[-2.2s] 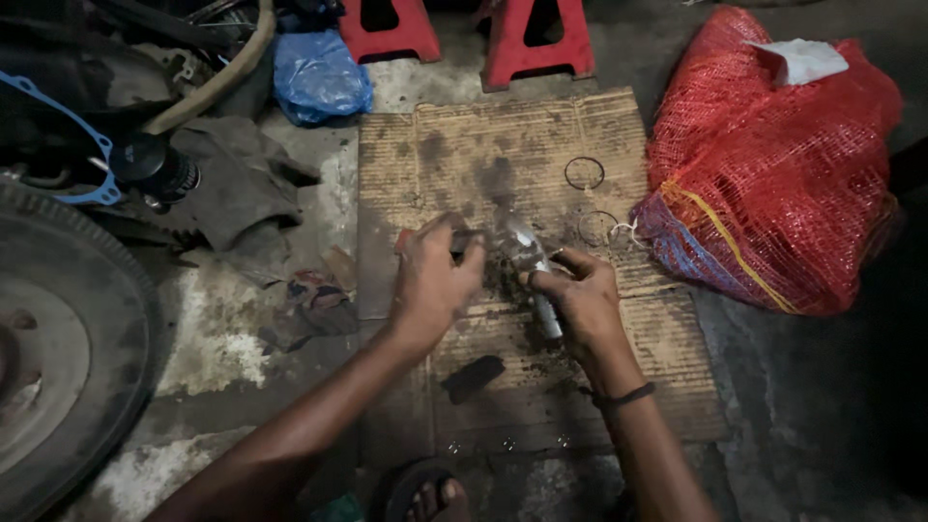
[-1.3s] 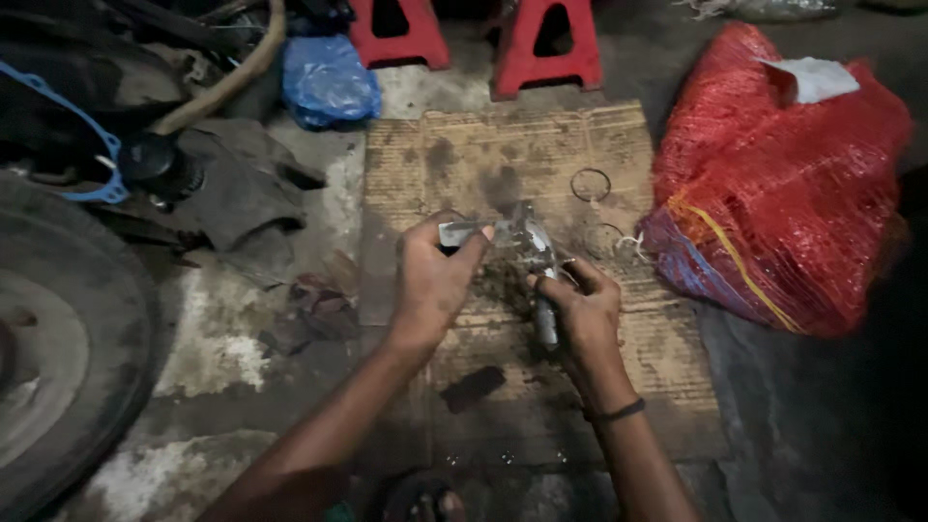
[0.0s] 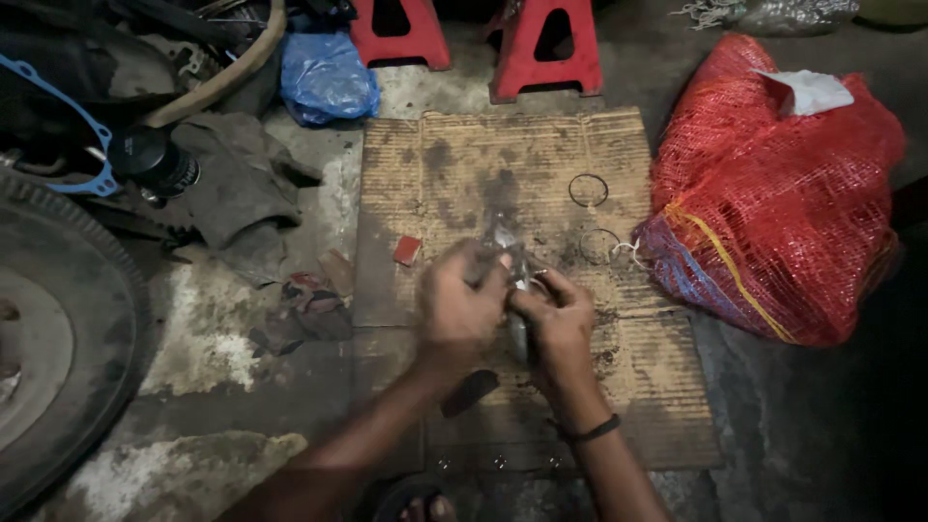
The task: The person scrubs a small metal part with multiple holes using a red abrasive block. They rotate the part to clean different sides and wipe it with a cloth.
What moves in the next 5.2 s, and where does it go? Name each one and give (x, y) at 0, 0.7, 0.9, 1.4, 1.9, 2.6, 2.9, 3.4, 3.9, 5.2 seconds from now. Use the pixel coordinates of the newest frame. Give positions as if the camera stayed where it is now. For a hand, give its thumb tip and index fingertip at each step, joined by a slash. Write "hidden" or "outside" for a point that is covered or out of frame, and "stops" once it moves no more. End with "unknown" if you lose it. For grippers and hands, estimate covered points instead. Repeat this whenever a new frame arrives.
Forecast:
small grimy metal part: (512, 278) (514, 284) (510, 283) (517, 289) (508, 292) (511, 314) (489, 317) (500, 313) (492, 307) (498, 311)
flat metal scraper blade: (483, 262) (475, 267) (484, 270) (492, 271) (464, 263) (438, 277) (431, 302) (455, 309) (454, 317) (435, 285)
left hand: (500, 253)/(494, 255) (478, 268)/(477, 280) (490, 279)/(483, 278) (497, 275)/(493, 285) (472, 261)/(472, 262) (442, 284)/(429, 269) (448, 309)/(438, 301) (462, 311)/(458, 309) (452, 313)/(448, 301) (454, 301)/(447, 297)
right hand: (514, 291)/(516, 264) (514, 294)/(520, 267) (514, 294)/(520, 272) (517, 294)/(517, 277) (510, 298)/(510, 287) (516, 317)/(518, 303) (514, 329)/(503, 297) (505, 326)/(514, 305) (510, 318)/(517, 308) (521, 319)/(538, 315)

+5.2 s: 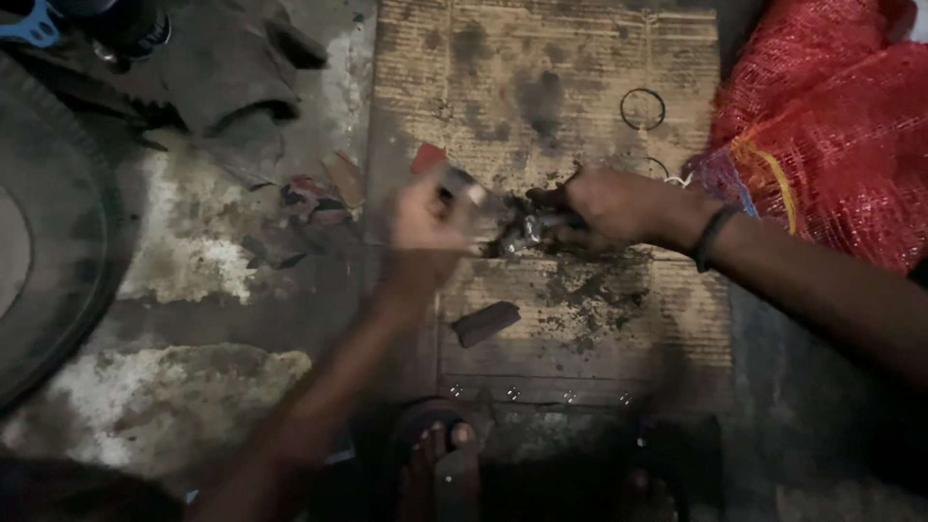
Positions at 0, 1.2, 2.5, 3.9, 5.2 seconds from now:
small grimy metal part: (534, 228) (528, 223) (523, 225) (523, 224) (507, 230)
flat metal scraper blade: (467, 190) (501, 214) (461, 208) (495, 206) (468, 210)
left hand: (489, 212)/(478, 205) (490, 234)/(493, 198) (469, 222)/(456, 205) (486, 228)/(500, 201) (484, 223)/(470, 233)
right hand: (560, 240)/(578, 237) (550, 231)/(565, 226) (551, 230)/(552, 221) (543, 234)/(559, 223) (541, 238)/(539, 227)

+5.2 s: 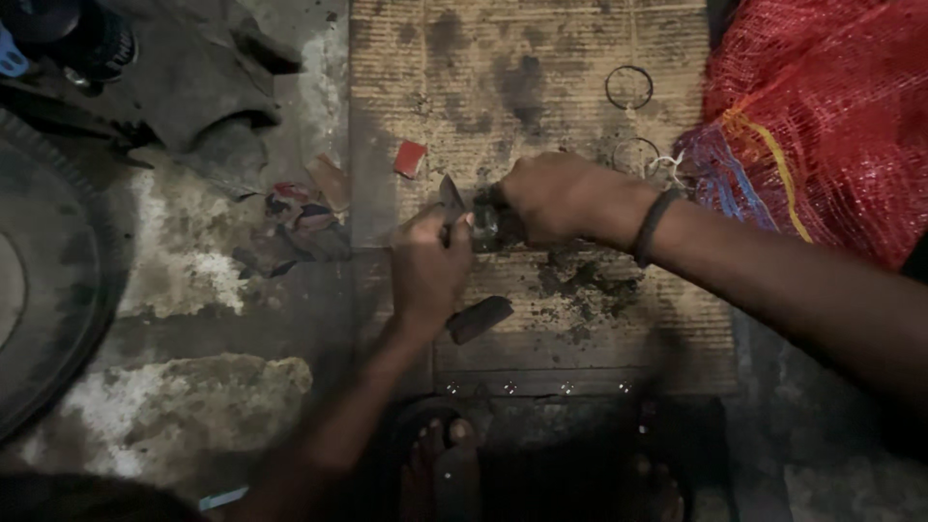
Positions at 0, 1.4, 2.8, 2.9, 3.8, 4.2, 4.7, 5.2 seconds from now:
flat metal scraper blade: (451, 204) (448, 223) (439, 228) (440, 228) (444, 235) hidden hidden hidden
left hand: (468, 217)/(455, 227) (463, 228)/(461, 233) (450, 221)/(445, 233) (451, 225)/(444, 228) (442, 247)/(439, 226) (445, 249)/(440, 231) (457, 254)/(455, 244) (449, 240)/(449, 231)
right hand: (528, 229)/(526, 218) (533, 235)/(537, 224) (524, 239)/(534, 228) (523, 242)/(533, 233) (512, 237)/(529, 230) stops

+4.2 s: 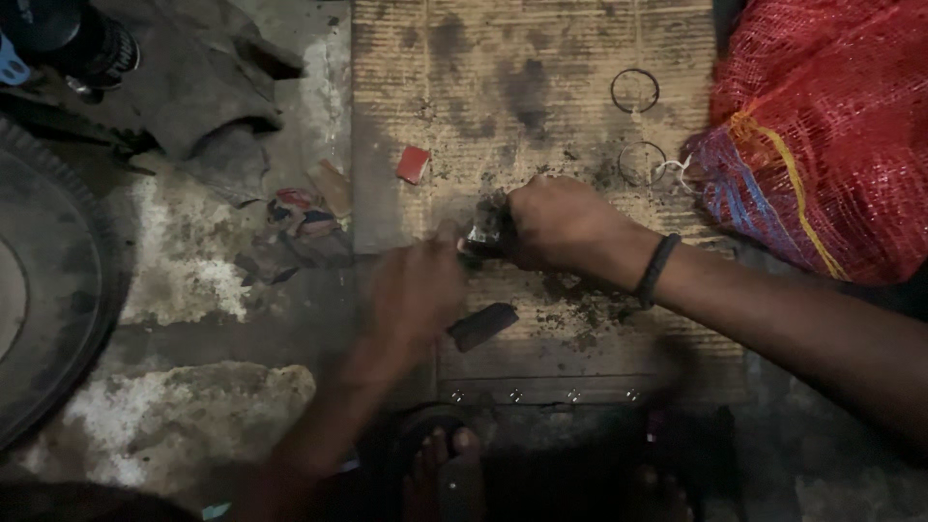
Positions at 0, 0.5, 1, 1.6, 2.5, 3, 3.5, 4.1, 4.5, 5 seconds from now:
small grimy metal part: (489, 228) (490, 229) (493, 226) (486, 233) (493, 236) (511, 264) (522, 278) (503, 277) (509, 276) (511, 279)
flat metal scraper blade: hidden hidden hidden hidden hidden (457, 232) (504, 264) (463, 269) (489, 271) (491, 269)
left hand: (451, 255)/(446, 237) (463, 260)/(462, 250) (456, 246)/(455, 236) (452, 245)/(456, 229) (464, 259)/(459, 246) (468, 238)/(459, 239) (508, 283)/(494, 270) (472, 271)/(466, 272) (496, 288)/(478, 265) (498, 286)/(479, 282)
right hand: (510, 240)/(530, 234) (516, 244)/(533, 238) (513, 243)/(533, 233) (518, 249)/(527, 239) (531, 260)/(535, 251) (556, 292)/(534, 241) (562, 314)/(528, 253) (534, 321)/(518, 256) (531, 323)/(519, 259) (523, 322)/(517, 255)

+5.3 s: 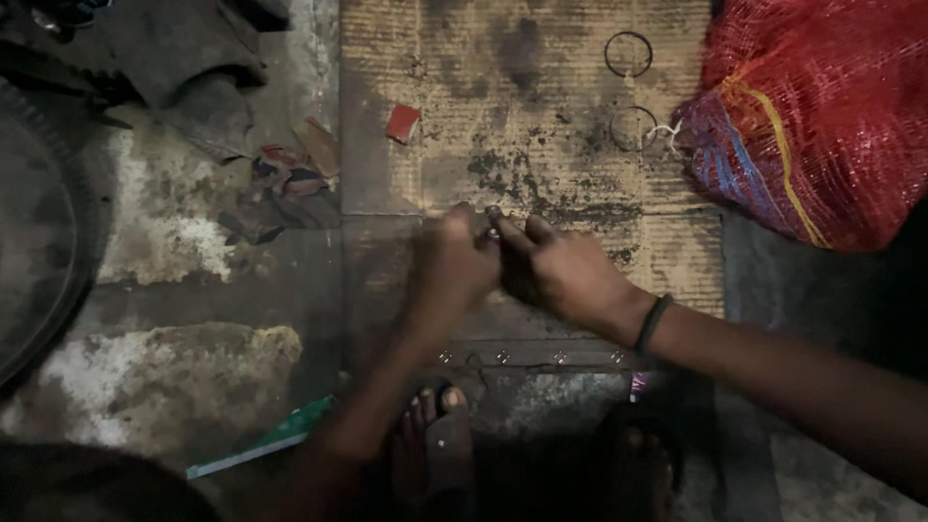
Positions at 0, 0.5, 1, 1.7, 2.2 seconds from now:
flat metal scraper blade: (471, 226) (467, 222) (436, 237) (448, 257) (460, 259)
left hand: (487, 242)/(476, 235) (474, 232)/(460, 231) (444, 236)/(443, 235) (454, 259)/(456, 247) (473, 263)/(475, 249)
right hand: (508, 279)/(501, 214) (505, 279)/(500, 210) (511, 281)/(502, 223) (517, 274)/(507, 221) (528, 260)/(512, 211)

